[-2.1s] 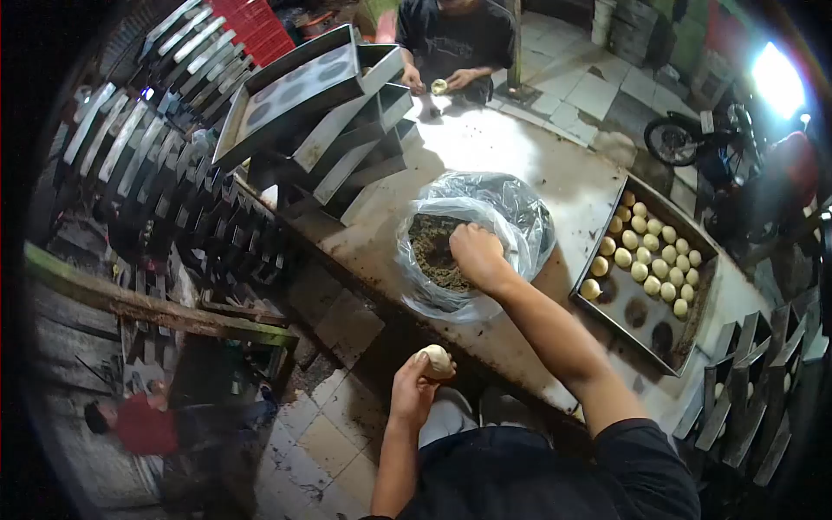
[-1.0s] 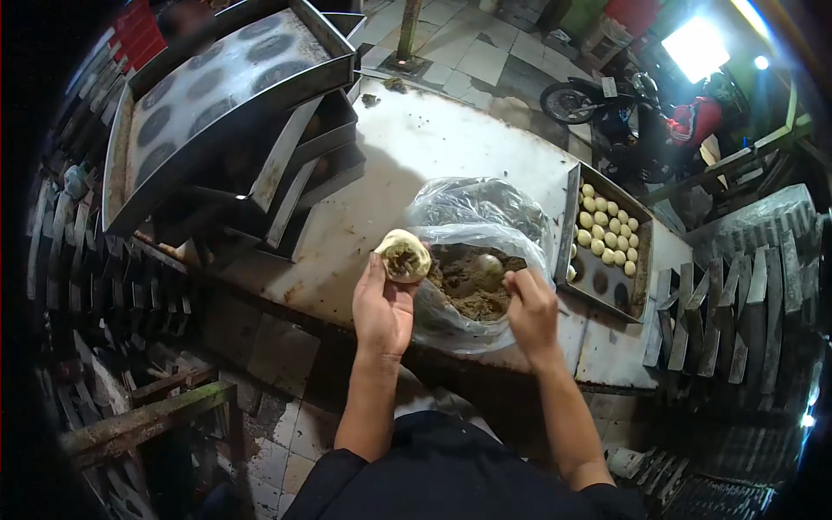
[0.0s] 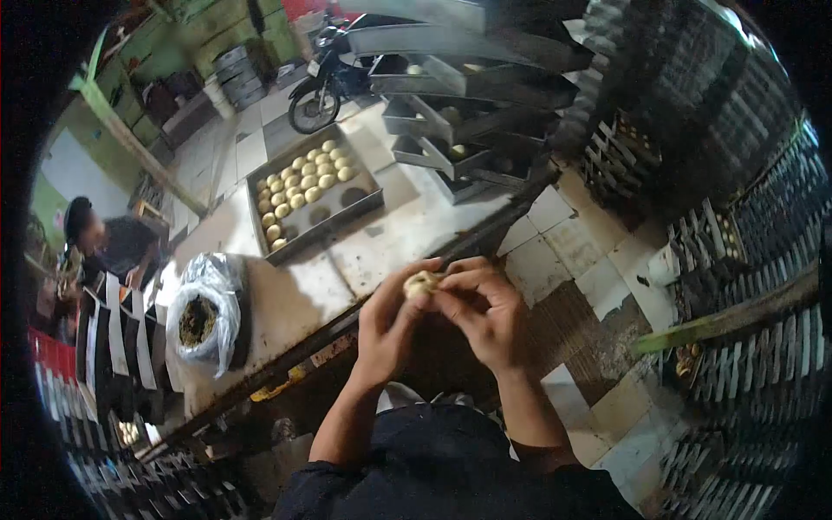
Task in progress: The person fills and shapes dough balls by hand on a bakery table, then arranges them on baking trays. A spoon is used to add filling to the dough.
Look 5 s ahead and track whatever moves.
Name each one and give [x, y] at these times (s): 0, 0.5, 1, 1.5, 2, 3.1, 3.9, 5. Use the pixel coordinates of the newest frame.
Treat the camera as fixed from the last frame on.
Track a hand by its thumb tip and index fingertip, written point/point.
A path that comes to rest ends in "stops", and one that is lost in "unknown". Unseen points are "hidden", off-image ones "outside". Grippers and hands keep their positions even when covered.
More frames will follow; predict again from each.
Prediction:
metal spoon: hidden hidden hidden hidden hidden hidden [189, 331] [151, 319]
pale dough ball: [422, 285] [386, 242] [433, 141] [485, 46] outside hidden hidden hidden
pale dough ball: hidden hidden hidden hidden hidden [224, 401] [169, 383] [167, 362]
left hand: [426, 294]/[431, 263] [375, 209]/[391, 216] [356, 170]/[360, 173] [344, 146]/[339, 154] [335, 176]/[338, 178] [214, 402]/[219, 393] [162, 385]/[165, 377] [154, 367]/[157, 353]
right hand: [439, 296]/[444, 283] [390, 222]/[387, 215] [355, 171]/[362, 163] [562, 48]/[546, 41] outside [216, 316]/[206, 310] [191, 326]/[190, 326] [166, 359]/[153, 350]

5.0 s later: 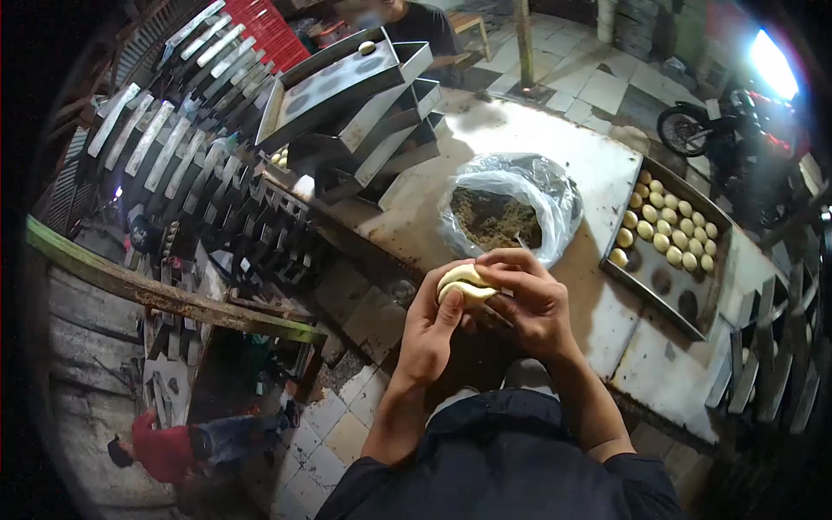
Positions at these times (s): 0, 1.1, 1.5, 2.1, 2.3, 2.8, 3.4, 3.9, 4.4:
metal spoon: [521, 242] hidden hidden hidden hidden hidden hidden hidden [482, 223]
pale dough ball: hidden hidden hidden hidden hidden hidden [553, 374] [362, 256] [402, 215]
left hand: [451, 286]/[468, 266] [696, 519]/[686, 517] [724, 508]/[733, 496] [713, 266]/[703, 260] [704, 265]/[693, 261] [699, 246]/[702, 251] [556, 360]/[566, 365] [351, 248]/[364, 248] [396, 213]/[408, 210]
right hand: [485, 308]/[478, 275] outside/[696, 516] [720, 504]/[722, 491] unknown

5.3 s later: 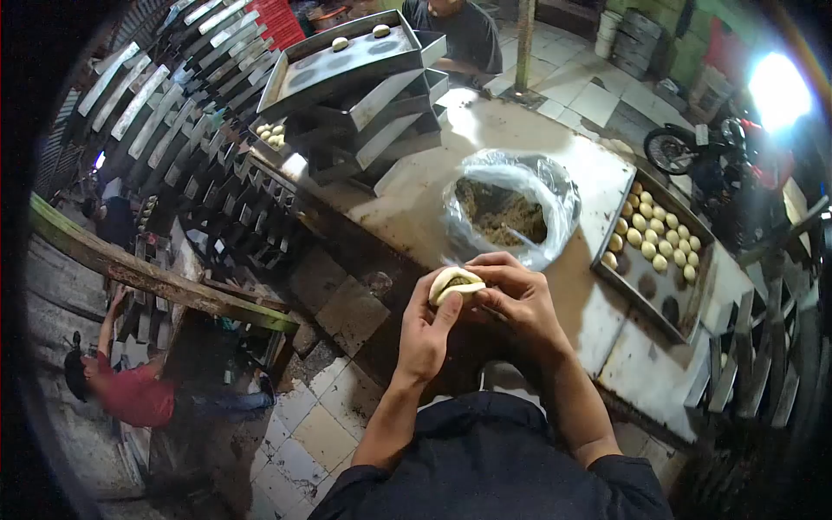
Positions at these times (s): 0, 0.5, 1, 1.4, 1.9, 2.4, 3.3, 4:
pale dough ball: [456, 285] [465, 435] [639, 519] outside hidden hidden hidden hidden
left hand: [456, 297]/[456, 272] [464, 443]/[475, 421] [642, 513]/[651, 501] [683, 516]/[669, 513] [734, 437]/[735, 431] [697, 282]/[687, 271] [622, 372]/[620, 376] [367, 207]/[372, 207]
right hand: [478, 298]/[470, 273] [477, 449]/[483, 436] outside outside/[674, 516] [708, 456]/[706, 442] unknown

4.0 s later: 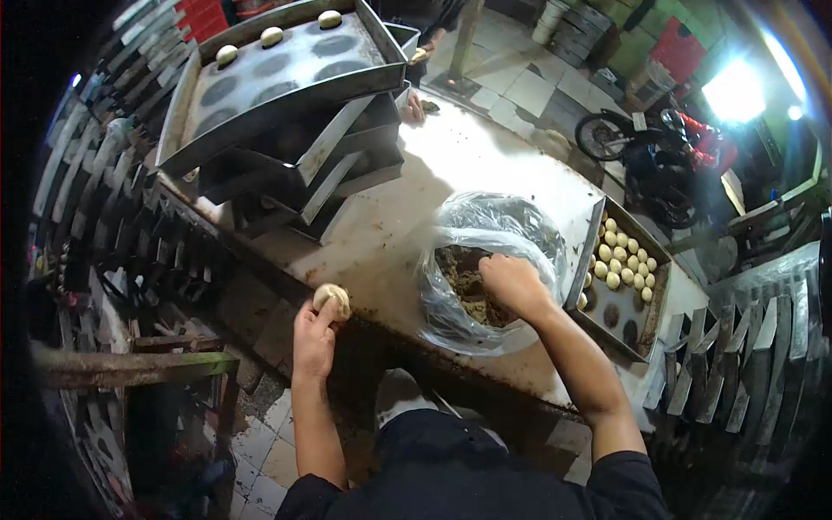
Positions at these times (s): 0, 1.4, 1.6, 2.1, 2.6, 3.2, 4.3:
pale dough ball: [331, 303] [525, 431] [480, 501] outside [640, 519] hidden hidden
left hand: [334, 299]/[337, 293] [532, 449]/[515, 407] [476, 497]/[474, 477] outside [642, 517]/[642, 509] [673, 484]/[675, 478] [611, 279]/[603, 272]
right hand: [493, 277]/[493, 277] [544, 455]/[525, 415] [497, 517]/[488, 499] outside outside [679, 483]/[676, 472] [814, 353]/[818, 348]

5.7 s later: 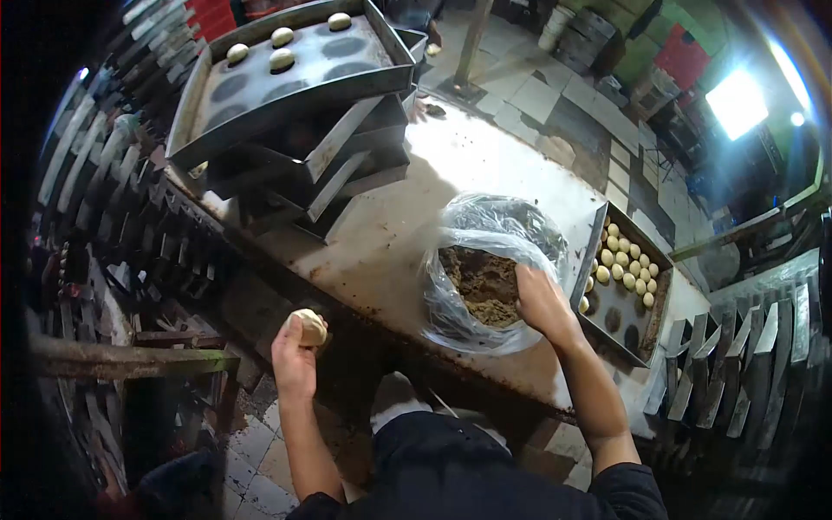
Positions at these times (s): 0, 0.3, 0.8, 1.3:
metal spoon: hidden [478, 266] [515, 313] [571, 396]
pale dough ball: [308, 328] [370, 283] [461, 303] [499, 453]
left hand: [293, 318]/[309, 315] [363, 275]/[375, 272] [432, 300]/[457, 282] [507, 464]/[498, 436]
right hand: [527, 295]/[523, 280] [492, 271]/[489, 266] [542, 323]/[540, 321] [520, 462]/[506, 431]

